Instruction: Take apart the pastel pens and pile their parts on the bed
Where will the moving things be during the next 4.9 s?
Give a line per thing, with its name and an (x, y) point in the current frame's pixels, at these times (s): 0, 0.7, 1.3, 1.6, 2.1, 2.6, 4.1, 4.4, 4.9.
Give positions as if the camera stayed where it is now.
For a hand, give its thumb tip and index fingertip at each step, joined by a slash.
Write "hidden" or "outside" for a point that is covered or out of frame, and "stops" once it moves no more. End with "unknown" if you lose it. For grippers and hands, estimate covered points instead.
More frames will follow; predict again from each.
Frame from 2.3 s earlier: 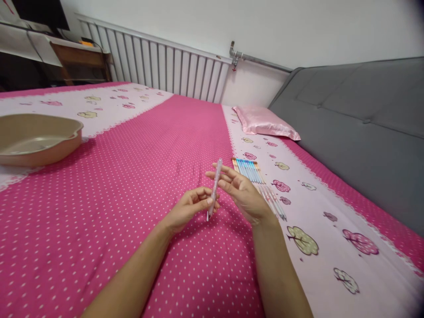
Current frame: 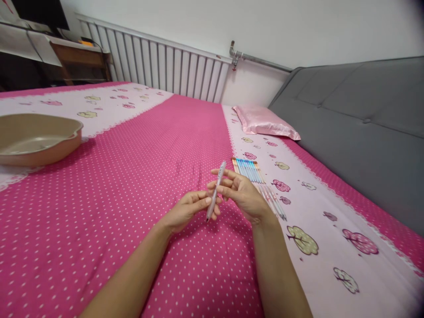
pale lilac pen: (216, 190) (217, 191) (217, 190) (214, 180) (220, 183) (217, 191) (222, 186) (219, 182) (213, 186)
left hand: (213, 200)/(221, 204) (215, 201)/(221, 207) (215, 199)/(218, 206) (215, 199)/(208, 199) (215, 199)/(209, 200) (210, 192)/(219, 204) (217, 200)/(211, 199) (213, 193)/(209, 195) (211, 194)/(206, 193)
right hand: (216, 188)/(212, 173) (214, 186)/(211, 180) (214, 187)/(210, 181) (209, 185)/(211, 176) (214, 181)/(215, 174) (223, 181)/(221, 164) (218, 180)/(224, 181) (227, 177)/(229, 170) (227, 180)/(226, 176)

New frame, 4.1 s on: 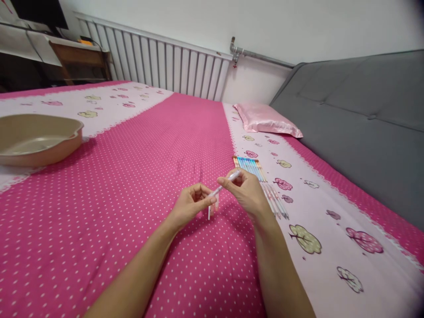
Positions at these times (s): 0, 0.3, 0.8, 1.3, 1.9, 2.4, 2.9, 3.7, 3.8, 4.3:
pale lilac pen: hidden hidden (195, 181) (194, 190) (188, 190) (187, 188) (191, 190) (189, 178) (215, 175) (236, 191)
left hand: (218, 199)/(212, 198) (214, 193)/(210, 194) (212, 193)/(207, 192) (212, 194)/(208, 193) (211, 195)/(204, 194) (210, 192)/(207, 193) (210, 195)/(205, 196) (214, 196)/(209, 188) (209, 190)/(207, 187) (203, 186)/(202, 192)
right hand: (219, 179)/(225, 180) (228, 176)/(230, 168) (229, 179)/(227, 175) (231, 176)/(232, 188) (229, 177)/(231, 185) (230, 176)/(227, 173) (226, 176)/(230, 176) (213, 183)/(213, 179) (227, 178)/(227, 173) (245, 194)/(244, 187)

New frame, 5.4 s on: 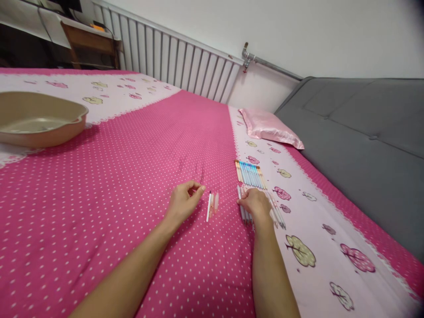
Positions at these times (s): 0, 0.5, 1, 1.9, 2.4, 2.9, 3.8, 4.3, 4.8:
white ink refill: (209, 207) (209, 207) (207, 207) (216, 196) (222, 193) (221, 184) (220, 183) (217, 186) (217, 186)
translucent pink pen grip section: (217, 201) (217, 201) hidden hidden (218, 205) (212, 195) (200, 182) (203, 185) (206, 189)
left hand: (207, 187)/(204, 193) (206, 188)/(204, 194) (205, 190)/(204, 194) (206, 190)/(204, 193) (210, 195)/(208, 198) (217, 197)/(219, 198) (199, 183)/(201, 181) (201, 186)/(203, 183) (209, 190)/(209, 187)
right hand: (240, 201)/(243, 199) (225, 194)/(222, 193) (206, 205)/(212, 213) (213, 195)/(219, 200) (218, 190)/(225, 199) (219, 181)/(219, 190) (232, 187)/(222, 182) (230, 187)/(221, 184) (232, 183)/(221, 181)

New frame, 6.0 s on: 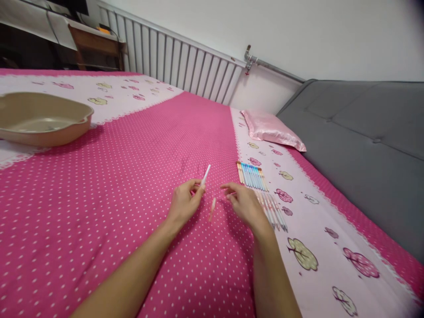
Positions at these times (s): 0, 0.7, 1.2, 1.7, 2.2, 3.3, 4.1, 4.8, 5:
white ink refill: (206, 175) (205, 175) (217, 184) (222, 186) (219, 187) hidden hidden hidden hidden
translucent pink pen grip section: (201, 185) (203, 186) (210, 191) (212, 193) (212, 192) (214, 191) (216, 205) stops
patterned pink pen barrel: (213, 209) (217, 196) (249, 172) (244, 174) (234, 175) (232, 178) (230, 178) stops
left hand: (207, 186)/(206, 187) (205, 186)/(207, 189) (212, 193)/(213, 195) (213, 194)/(215, 197) (214, 194)/(215, 195) (215, 194)/(216, 197) (220, 201)/(226, 207) (220, 204)/(224, 211) (224, 209)/(219, 210)
right hand: (230, 193)/(221, 186) (213, 194)/(215, 201) (246, 169)/(246, 168) (240, 172)/(239, 168) (229, 177)/(228, 172) (225, 180)/(224, 173) (224, 187)/(221, 176) (224, 190)/(220, 179) (219, 191)/(222, 186)

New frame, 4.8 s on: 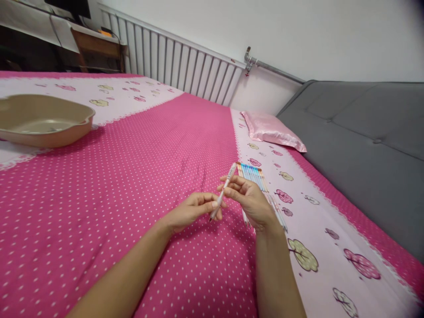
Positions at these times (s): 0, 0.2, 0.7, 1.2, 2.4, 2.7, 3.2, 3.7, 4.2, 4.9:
patterned pink pen barrel: (229, 178) (227, 177) (225, 177) (226, 179) (226, 179) (225, 178) (223, 179) (223, 176) (221, 177) (224, 178)
left hand: (220, 205)/(224, 212) (223, 209)/(219, 211) (222, 205)/(222, 209) (223, 210)/(222, 213) (221, 207)/(224, 212) (221, 206)/(224, 211) (223, 209)/(226, 210) (218, 202)/(226, 210) (222, 204)/(217, 207) (220, 204)/(211, 202)
right hand: (223, 190)/(220, 179) (219, 192)/(222, 186) (223, 189)/(219, 171) (218, 193)/(218, 178) (222, 191)/(217, 176) (220, 189)/(218, 175) (214, 195)/(215, 178) (221, 190)/(214, 177) (215, 190)/(216, 181) (218, 192)/(214, 194)

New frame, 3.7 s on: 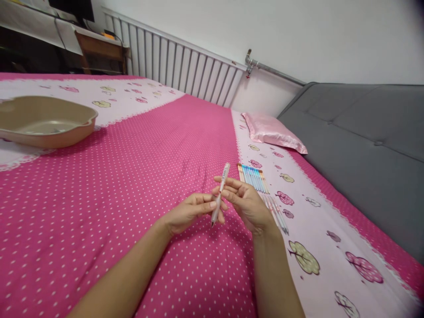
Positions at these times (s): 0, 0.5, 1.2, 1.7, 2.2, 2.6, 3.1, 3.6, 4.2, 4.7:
translucent pink pen grip section: (216, 212) (215, 207) (222, 204) (240, 215) stops
patterned pink pen barrel: (224, 178) (222, 178) (225, 179) (237, 196) stops
left hand: (219, 204)/(227, 211) (223, 205)/(218, 209) (220, 205)/(211, 203) (216, 205)/(212, 206) (213, 203)/(212, 206) (195, 192)/(193, 187) (184, 233)/(178, 210) outside/(156, 266) outside/(140, 290) outside/(141, 285)
right hand: (221, 191)/(215, 178) (216, 192)/(217, 182) (219, 194)/(215, 195) (242, 205)/(239, 203) (243, 205)/(241, 204) (215, 196)/(213, 193) (193, 232)/(205, 214) (187, 292)/(206, 255) (183, 311)/(205, 264) (185, 305)/(204, 261)

